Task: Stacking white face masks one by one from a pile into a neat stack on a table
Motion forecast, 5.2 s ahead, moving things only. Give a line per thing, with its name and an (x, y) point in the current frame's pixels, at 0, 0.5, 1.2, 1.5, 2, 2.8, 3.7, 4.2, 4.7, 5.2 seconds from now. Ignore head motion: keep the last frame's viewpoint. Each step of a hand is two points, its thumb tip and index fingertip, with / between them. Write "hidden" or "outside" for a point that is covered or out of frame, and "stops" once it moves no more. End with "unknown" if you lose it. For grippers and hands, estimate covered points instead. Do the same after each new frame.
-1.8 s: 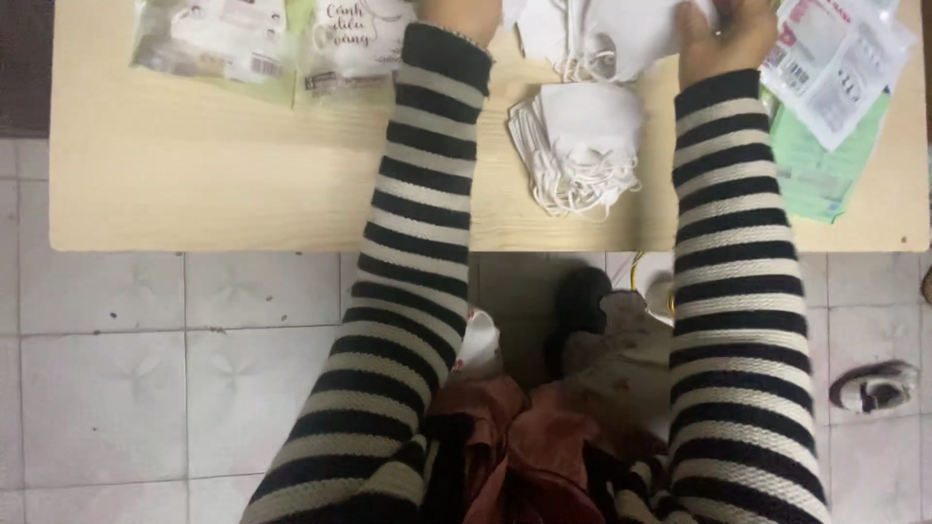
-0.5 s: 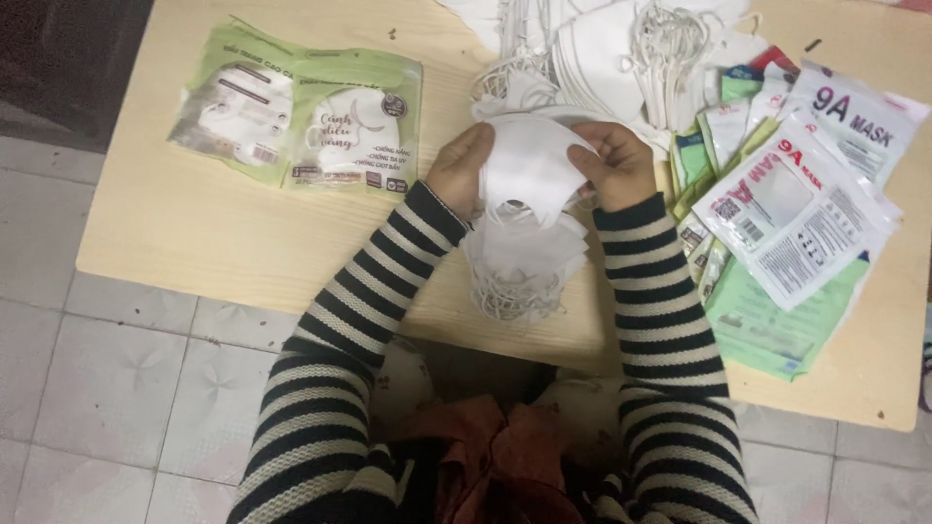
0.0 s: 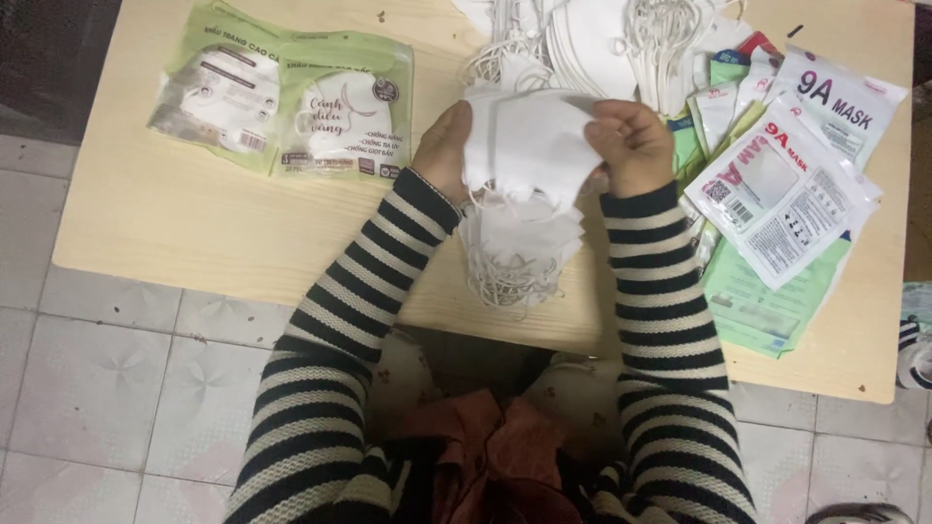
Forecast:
bunch of white face masks: (521, 146) (458, 71) (484, 139) (473, 133) (502, 147) (488, 147) (395, 105) (434, 124) (497, 169) (487, 170)
thick stack of white face masks: (521, 253) (521, 253) (521, 253) (521, 253) (521, 253) (521, 253) (510, 248) (563, 154) (579, 126) (579, 126)
white face mask: hidden (568, 136) (606, 108) (582, 118) (526, 144) hidden hidden hidden hidden hidden
left hand: (463, 105)/(471, 99) (408, 38)/(412, 17) (447, 117)/(459, 103) (440, 111)/(456, 98) (444, 110)/(465, 93) (446, 115)/(468, 104) (340, 103)/(367, 77) (382, 108)/(400, 77) (465, 140)/(453, 87) (459, 144)/(474, 126)
right hand: (587, 122)/(601, 104) (617, 115)/(628, 101) (656, 102)/(658, 93) (637, 105)/(639, 103) (577, 118)/(577, 114) (620, 107)/(623, 111) (513, 254)/(531, 177) (563, 162)/(600, 100) (587, 122)/(637, 75) (587, 134)/(625, 97)

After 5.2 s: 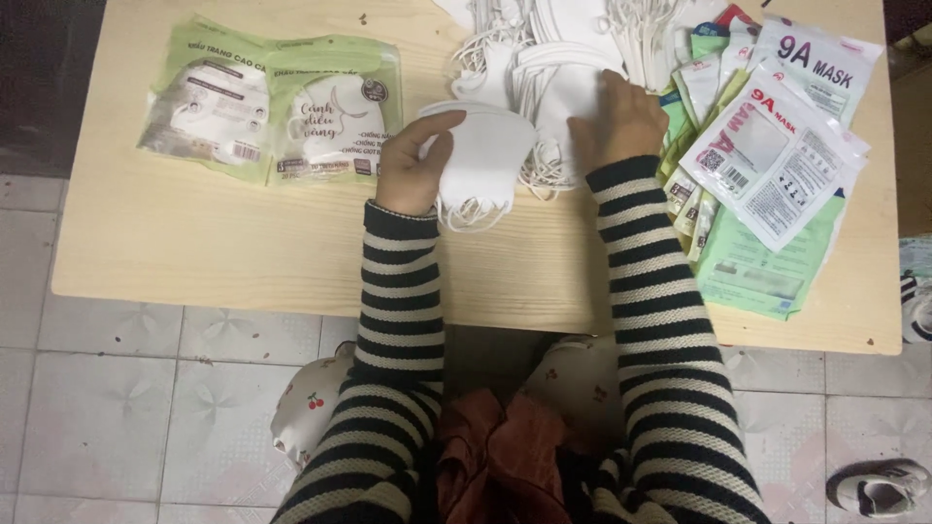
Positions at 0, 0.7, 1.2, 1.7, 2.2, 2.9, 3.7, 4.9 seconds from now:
bunch of white face masks: (478, 160) (498, 173) (500, 186) (517, 189) (517, 182) (513, 181) (504, 178) (502, 190)
white face mask: (571, 105) (512, 170) hidden hidden hidden hidden hidden hidden
white face mask: hidden hidden hidden hidden hidden (576, 117) (508, 175) hidden
left hand: (448, 137)/(461, 117) (473, 139)/(488, 130) (477, 148)/(490, 141) (488, 154)/(504, 148) (482, 147)/(501, 140) (479, 145)/(496, 144) (488, 136)/(504, 143) (482, 127)/(504, 133)
right hand: (572, 117)/(605, 77) (523, 134)/(528, 129) (570, 121)/(621, 73) (567, 132)/(635, 58) (584, 118)/(620, 71) (615, 104)/(616, 86) (521, 137)/(524, 135) (559, 131)/(563, 127)

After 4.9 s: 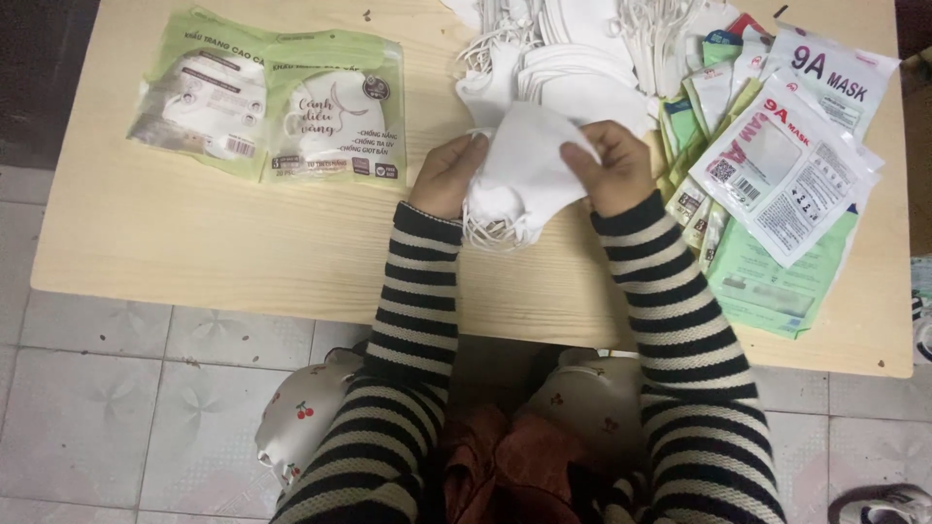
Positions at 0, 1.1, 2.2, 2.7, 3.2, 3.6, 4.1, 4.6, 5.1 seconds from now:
bunch of white face masks: (507, 196) (522, 183) (525, 197) (528, 198) (506, 202) (523, 196) stops
white face mask: hidden hidden hidden (571, 120) (557, 173) (527, 190) hidden hidden hidden
left hand: (489, 132)/(511, 138) (490, 148)/(502, 137) (507, 165)/(518, 157) (508, 167)/(518, 159) (499, 156)/(511, 150) (501, 151)/(510, 146) (497, 161)/(487, 112) (491, 163)/(503, 155) (492, 164)/(504, 154)
right hand: (567, 138)/(572, 134) (568, 120)/(603, 76) (564, 106)/(588, 57) (587, 117)/(598, 102) (562, 161)/(572, 159) (527, 180)/(542, 172) (584, 148)/(617, 101) (597, 133)/(616, 109) (570, 151)/(599, 114)

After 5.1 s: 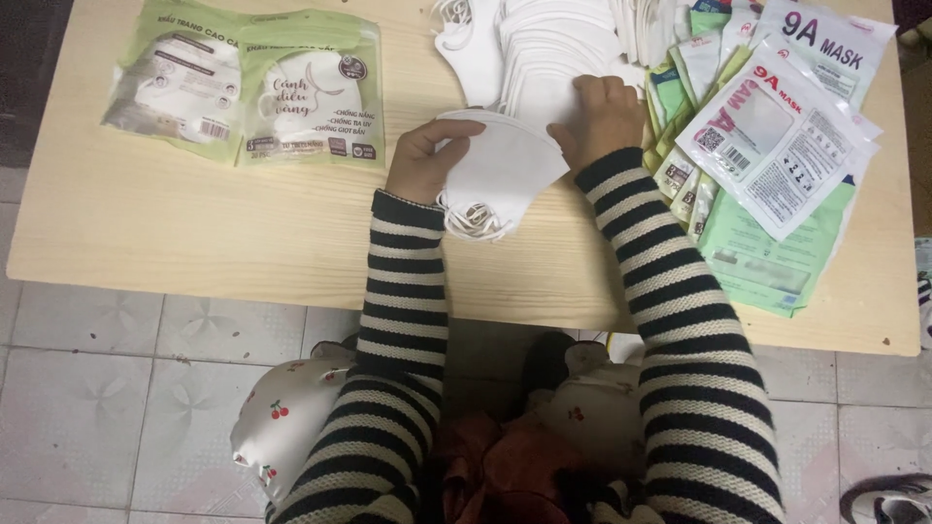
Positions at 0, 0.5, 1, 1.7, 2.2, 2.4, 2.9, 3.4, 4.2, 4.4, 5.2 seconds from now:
white face mask: hidden (558, 103) (559, 106) (562, 99) (557, 102) (576, 75) (508, 150) (494, 157) hidden hidden hidden
white face mask: hidden hidden hidden hidden hidden hidden hidden hidden (548, 103) (543, 104) (495, 152)
left hand: (467, 140)/(478, 130) (457, 148)/(470, 136) (456, 135)/(466, 127) (467, 142)/(475, 142) (466, 142)/(472, 144) (463, 138)/(469, 134) (450, 127)/(464, 113) (451, 124)/(463, 113) (439, 126)/(451, 114) stops
right hand: (551, 129)/(579, 89) (582, 107)/(583, 96) (575, 91)/(577, 119) (573, 109)/(599, 79) (600, 96)/(602, 102) (616, 75)/(622, 82) (542, 127)/(549, 134) (533, 123)/(534, 128) (582, 108)/(586, 100) (581, 101)/(586, 93) (536, 116)/(535, 123)

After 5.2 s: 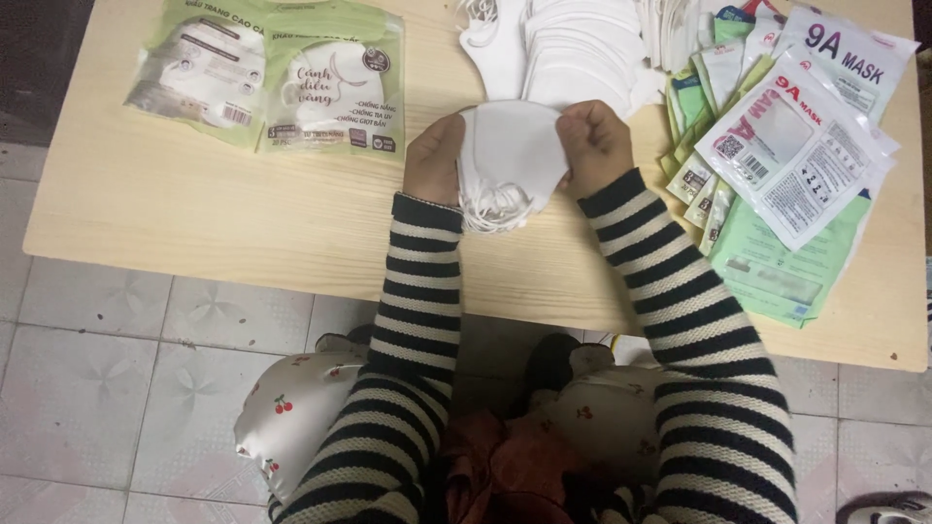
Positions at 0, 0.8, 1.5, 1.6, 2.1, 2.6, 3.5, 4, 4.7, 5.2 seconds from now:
bunch of white face masks: (508, 163) (507, 168) (493, 176) (501, 174) (509, 168) (513, 167) (496, 172) (507, 168) stops
white face mask: hidden (566, 110) (542, 132) (530, 149) (515, 162) hidden hidden hidden hidden hidden
white face mask: hidden hidden hidden hidden hidden (570, 96) (562, 128) (511, 163) hidden hidden
left hand: (459, 119)/(474, 110) (465, 124)/(477, 113) (463, 122)/(478, 112) (463, 120)/(476, 111) (466, 122)/(483, 113) (468, 126)/(481, 115) (467, 124)/(479, 114) (478, 127)/(485, 117) (481, 131)/(491, 121) (481, 132)/(491, 124)
right hand: (561, 117)/(559, 124) (583, 122)/(604, 97) (558, 126)/(569, 127) (543, 137)/(555, 135) (518, 151)/(532, 151) (580, 117)/(614, 82) (575, 126)/(588, 117) (542, 128)/(549, 127) (573, 113)/(605, 76) (585, 100)/(609, 79)

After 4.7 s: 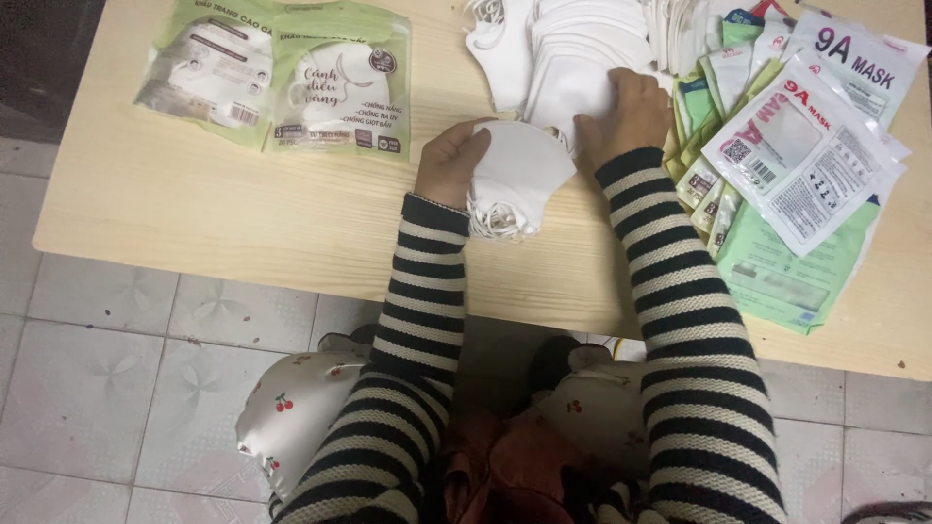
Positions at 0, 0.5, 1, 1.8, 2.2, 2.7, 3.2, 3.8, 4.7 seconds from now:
bunch of white face masks: (517, 172) (518, 173) (515, 175) (519, 179) (511, 184) (517, 190) (522, 190) (523, 181) (519, 174)
white face mask: (574, 99) (578, 94) (610, 82) (524, 173) hidden hidden hidden hidden hidden
white face mask: hidden hidden hidden hidden (575, 113) (520, 183) hidden hidden hidden
white face mask: hidden hidden hidden hidden hidden hidden (577, 90) (576, 87) (530, 159)
left hand: (486, 134)/(496, 125) (487, 135)/(496, 127) (485, 136)/(497, 128) (485, 135)/(491, 118) (482, 141)/(490, 118) (498, 141)/(506, 136) (497, 142)/(502, 147) (488, 138)/(498, 126) (473, 125)/(490, 127)
right hand: (579, 116)/(612, 80) (591, 104)/(616, 83) (631, 75)/(631, 91) (539, 148)/(541, 172) (612, 91)/(606, 111) (527, 158)/(516, 161) (587, 115)/(632, 70) (626, 89)/(626, 87) (572, 139)/(575, 138)

